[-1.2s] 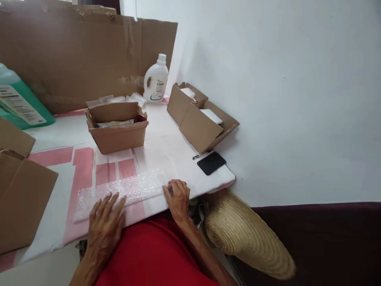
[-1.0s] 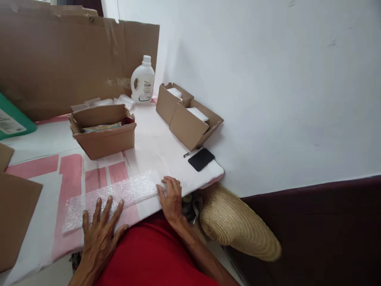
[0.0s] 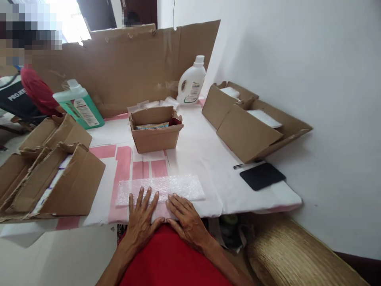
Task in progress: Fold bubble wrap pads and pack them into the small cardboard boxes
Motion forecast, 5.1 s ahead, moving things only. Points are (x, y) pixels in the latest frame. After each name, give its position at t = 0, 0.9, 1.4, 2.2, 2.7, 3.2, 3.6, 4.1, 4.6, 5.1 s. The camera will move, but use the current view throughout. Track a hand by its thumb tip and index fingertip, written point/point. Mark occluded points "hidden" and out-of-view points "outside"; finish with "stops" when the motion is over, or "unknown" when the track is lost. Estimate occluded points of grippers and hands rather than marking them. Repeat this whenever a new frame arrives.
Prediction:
clear bubble wrap sheet: (161, 189) (158, 190) (180, 184) (178, 186) (180, 186) (179, 187) (175, 187) (176, 186) (194, 181) (198, 186)
left hand: (158, 215)/(158, 195) (125, 196)/(118, 200) (191, 191)/(188, 192) (198, 200)/(200, 189) (197, 208)/(201, 203) (175, 201)/(176, 181) (163, 183)/(156, 174) (173, 186)/(161, 188) (202, 179)/(193, 181) (214, 187)/(206, 188)
right hand: (170, 218)/(164, 203) (159, 219)/(161, 200) (165, 212)/(159, 204) unknown

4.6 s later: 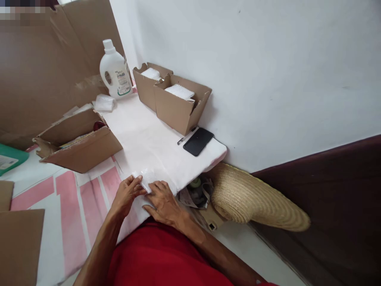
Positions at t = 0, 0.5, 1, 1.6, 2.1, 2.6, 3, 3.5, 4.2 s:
clear bubble wrap sheet: (145, 179) (149, 181) (149, 183) (137, 182) (113, 166) (79, 130) (93, 146) (92, 144) (160, 115)
small cardboard box with assorted packets: (79, 144) (79, 144) (79, 144) (79, 144) (79, 144) (79, 144) (79, 144) (79, 144) (101, 145)
left hand: (144, 176)/(142, 180) (156, 178)/(155, 180) (144, 179)/(141, 176) (120, 185)/(127, 172) (83, 182)/(90, 173) (39, 130)/(38, 126) (65, 144)/(63, 140) (59, 139)/(67, 136) (70, 179)/(76, 169)
right hand: (142, 208)/(144, 198) (156, 208)/(151, 202) (153, 193)/(151, 180) (134, 181)/(130, 171) (90, 162)/(89, 161) (57, 121)/(68, 126) (88, 138)/(88, 137) (76, 110)/(84, 114) (117, 153)/(122, 136)

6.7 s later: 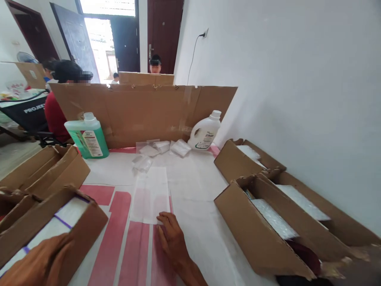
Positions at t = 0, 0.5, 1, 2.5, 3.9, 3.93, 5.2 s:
small cardboard box with white and purple packs: hidden hidden (156, 200) (152, 201) (153, 195) (152, 195) (152, 188)
clear bubble wrap sheet: (180, 148) (180, 148) (182, 148) outside (167, 281) (167, 282) outside
right hand: (162, 225)/(155, 218) (182, 157)/(184, 146) (190, 152)/(188, 153) outside outside/(165, 259) outside/(165, 258) outside

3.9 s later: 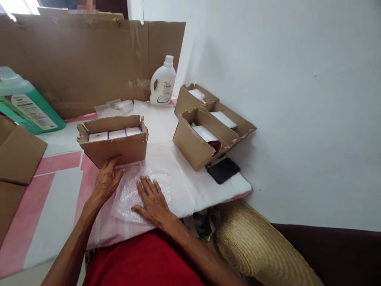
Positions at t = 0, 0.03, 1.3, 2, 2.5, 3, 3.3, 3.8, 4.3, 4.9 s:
clear bubble wrap sheet: (140, 195) (140, 195) (145, 202) (147, 200) (146, 198) (144, 195) (144, 193) (143, 193) (142, 194) (145, 210)
left hand: (123, 168)/(121, 157) (123, 167)/(121, 156) (129, 234)/(131, 208) (118, 224)/(129, 211) (125, 204)/(123, 208) (123, 199)/(120, 192) (135, 212)/(139, 197) (138, 218)/(143, 201) (123, 214)/(131, 207) (136, 236)/(141, 215)
right hand: (131, 208)/(136, 183) (131, 209)/(136, 183) (168, 235)/(161, 200) (177, 210)/(166, 204) (171, 194)/(173, 204) (165, 186)/(170, 196) (165, 186)/(170, 195) (146, 214)/(153, 189) (153, 208)/(160, 184) (160, 217)/(152, 215)

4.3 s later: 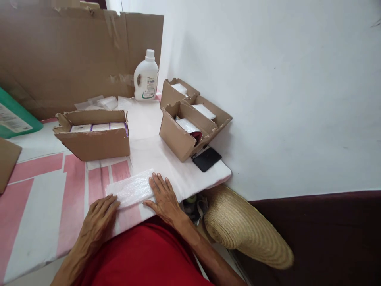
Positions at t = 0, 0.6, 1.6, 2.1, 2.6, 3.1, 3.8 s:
clear bubble wrap sheet: (131, 190) (134, 204) (138, 190) (136, 193) (130, 175) (97, 118) (88, 124)
left hand: (112, 212)/(120, 204) (127, 231)/(131, 210) (139, 203)/(143, 188) (139, 206)/(134, 184) (119, 182)/(124, 167) (89, 160)/(85, 145) (82, 134)/(78, 121)
right hand: (143, 202)/(148, 178) (149, 210)/(141, 208) (148, 190)/(148, 181) (134, 207)/(136, 182) (142, 179)/(139, 179) (101, 117)/(99, 120) (87, 127)/(90, 130)

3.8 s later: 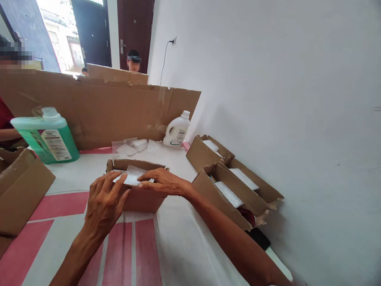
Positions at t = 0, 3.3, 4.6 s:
small cardboard box with white and purple packs: (138, 189) (199, 156) (194, 157)
clear bubble wrap sheet: (132, 176) (199, 153) (199, 153)
small cardboard box with red packets: (21, 189) hidden (117, 198)
left hand: (126, 188)/(128, 175) (194, 170)/(184, 159) (88, 236)/(99, 224)
right hand: (136, 185)/(134, 184) (198, 218)/(205, 209) (133, 166)/(130, 159)

